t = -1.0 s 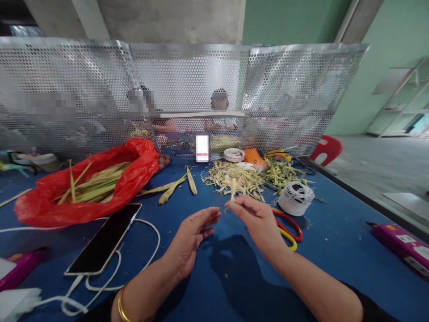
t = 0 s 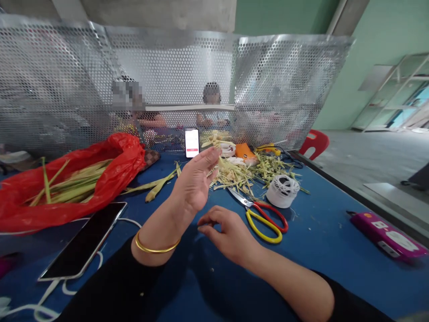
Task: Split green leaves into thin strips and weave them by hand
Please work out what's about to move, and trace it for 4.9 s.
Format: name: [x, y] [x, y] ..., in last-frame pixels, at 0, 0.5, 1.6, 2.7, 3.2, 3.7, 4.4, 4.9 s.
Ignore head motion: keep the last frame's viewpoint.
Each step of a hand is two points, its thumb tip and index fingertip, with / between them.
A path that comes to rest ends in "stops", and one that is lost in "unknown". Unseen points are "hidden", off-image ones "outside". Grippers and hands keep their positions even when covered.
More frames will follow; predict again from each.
long pale green leaf: [178, 169] [178, 169] [178, 169] [187, 177] [217, 208] [195, 252] [196, 233] [208, 223]
right hand: [202, 228]/[199, 228] [201, 232]/[198, 234] [194, 257]/[198, 248] [201, 248]/[199, 250] [209, 207]/[213, 213] [190, 252]/[201, 259] [198, 234]/[208, 247] [203, 219]/[208, 233]

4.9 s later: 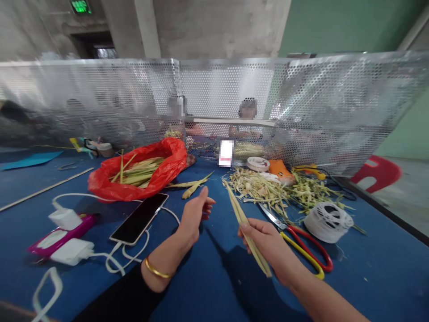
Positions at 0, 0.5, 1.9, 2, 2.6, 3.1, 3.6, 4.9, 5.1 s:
long pale green leaf: [245, 228] [221, 211] [243, 208] [241, 207] [237, 210] [238, 209] [238, 209] [240, 221] [240, 221]
left hand: [208, 191]/[212, 203] [220, 200]/[218, 207] [237, 228]/[231, 232] [237, 230]/[232, 232] [240, 222]/[235, 226] [239, 220]/[232, 227] [235, 217]/[229, 225] [240, 222]/[237, 230] [243, 221]/[242, 227]
right hand: [238, 224]/[240, 239] [232, 230]/[237, 241] [239, 223]/[243, 225] [242, 222]/[244, 224] [236, 227]/[238, 228] [237, 228]/[239, 236] [237, 231]/[238, 237] [244, 213]/[247, 225] [241, 218]/[246, 229]

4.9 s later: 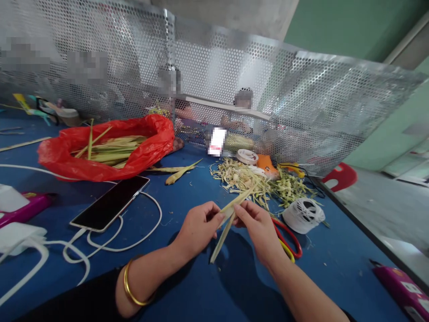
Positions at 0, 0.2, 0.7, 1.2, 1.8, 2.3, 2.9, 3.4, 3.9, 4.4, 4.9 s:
long pale green leaf: [229, 213] [229, 213] [221, 207] [222, 205] [218, 221] [213, 213] [213, 218] [207, 229] [220, 220] [229, 202] [234, 198]
narrow pale green leaf strip: hidden hidden hidden hidden hidden hidden hidden [255, 241] [233, 205] hidden hidden
left hand: [227, 213]/[222, 221] [231, 213]/[228, 218] [222, 206]/[219, 215] [221, 206]/[218, 212] [228, 206]/[230, 206] [235, 197]/[234, 201] [236, 191]/[234, 196] [218, 184]/[217, 190] [218, 184]/[218, 190] [236, 203]/[231, 206] [237, 207]/[233, 211]
right hand: [233, 205]/[234, 216] [229, 209]/[232, 220] [228, 214]/[230, 227] [234, 212]/[235, 227] [233, 213]/[233, 229] [232, 207]/[229, 224] [237, 220]/[233, 241] [243, 198]/[244, 200] [218, 225]/[227, 235] [231, 207]/[233, 219] [237, 203]/[237, 211]

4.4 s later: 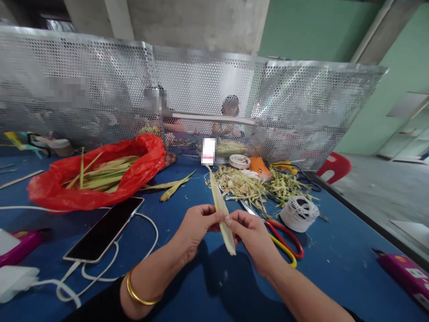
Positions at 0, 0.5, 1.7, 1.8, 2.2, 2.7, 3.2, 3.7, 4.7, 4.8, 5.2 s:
long pale green leaf: [222, 213] [226, 208] [226, 207] [226, 208] [226, 201] [222, 198] [225, 197] [214, 206] [230, 222] stops
left hand: [229, 212]/[225, 216] [230, 216]/[227, 221] [226, 213]/[225, 220] [225, 214]/[223, 220] [225, 215]/[222, 225] [220, 214]/[218, 225] [218, 214]/[216, 226] [218, 207]/[218, 211] [229, 218]/[232, 214] [229, 213]/[230, 211] [226, 215]/[230, 221]
right hand: [224, 218]/[228, 229] [229, 213]/[231, 221] [226, 217]/[224, 223] [225, 218]/[224, 224] [224, 218]/[229, 227] [223, 222]/[227, 230] [226, 220]/[228, 228] [217, 232]/[225, 240] [229, 217]/[232, 227] [227, 219]/[231, 229] [231, 211]/[236, 221]

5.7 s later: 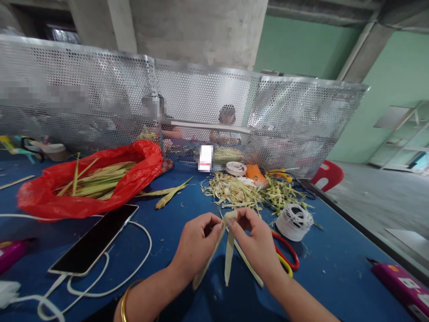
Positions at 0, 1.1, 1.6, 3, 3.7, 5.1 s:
long pale green leaf: [230, 238] [232, 253] [232, 257] [235, 220] [221, 238] [226, 218]
left hand: [222, 224]/[225, 232] [218, 214]/[214, 221] [225, 218]/[226, 218] [221, 219]/[220, 231] [218, 218]/[216, 229] unknown
right hand: [230, 218]/[234, 225] [229, 226]/[232, 243] [225, 229]/[227, 240] [224, 227]/[228, 234] [250, 220]/[246, 217] [225, 234]/[223, 241]

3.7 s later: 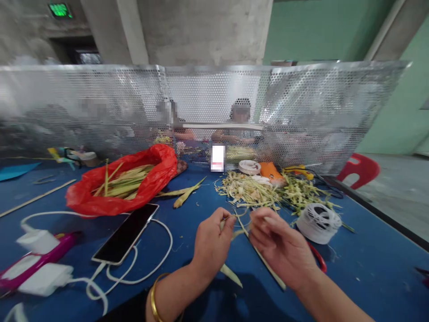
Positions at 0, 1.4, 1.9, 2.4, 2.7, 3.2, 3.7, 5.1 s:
long pale green leaf: [238, 233] [238, 217] [238, 237] stops
tapered pale green leaf strip: [226, 270] hidden [227, 247] stops
short whitish leaf strip: hidden hidden hidden [287, 161] [283, 176] [299, 191] [250, 202] [236, 214]
thin green leaf sliver: hidden hidden hidden hidden hidden [225, 177] [224, 188] [212, 201]
right hand: [266, 217]/[261, 215] [240, 232]/[238, 239] [246, 197]/[243, 201] [299, 164]/[296, 161] [301, 183]/[307, 183] [290, 187]/[291, 189] [253, 205]/[254, 206] [243, 214]/[241, 226]

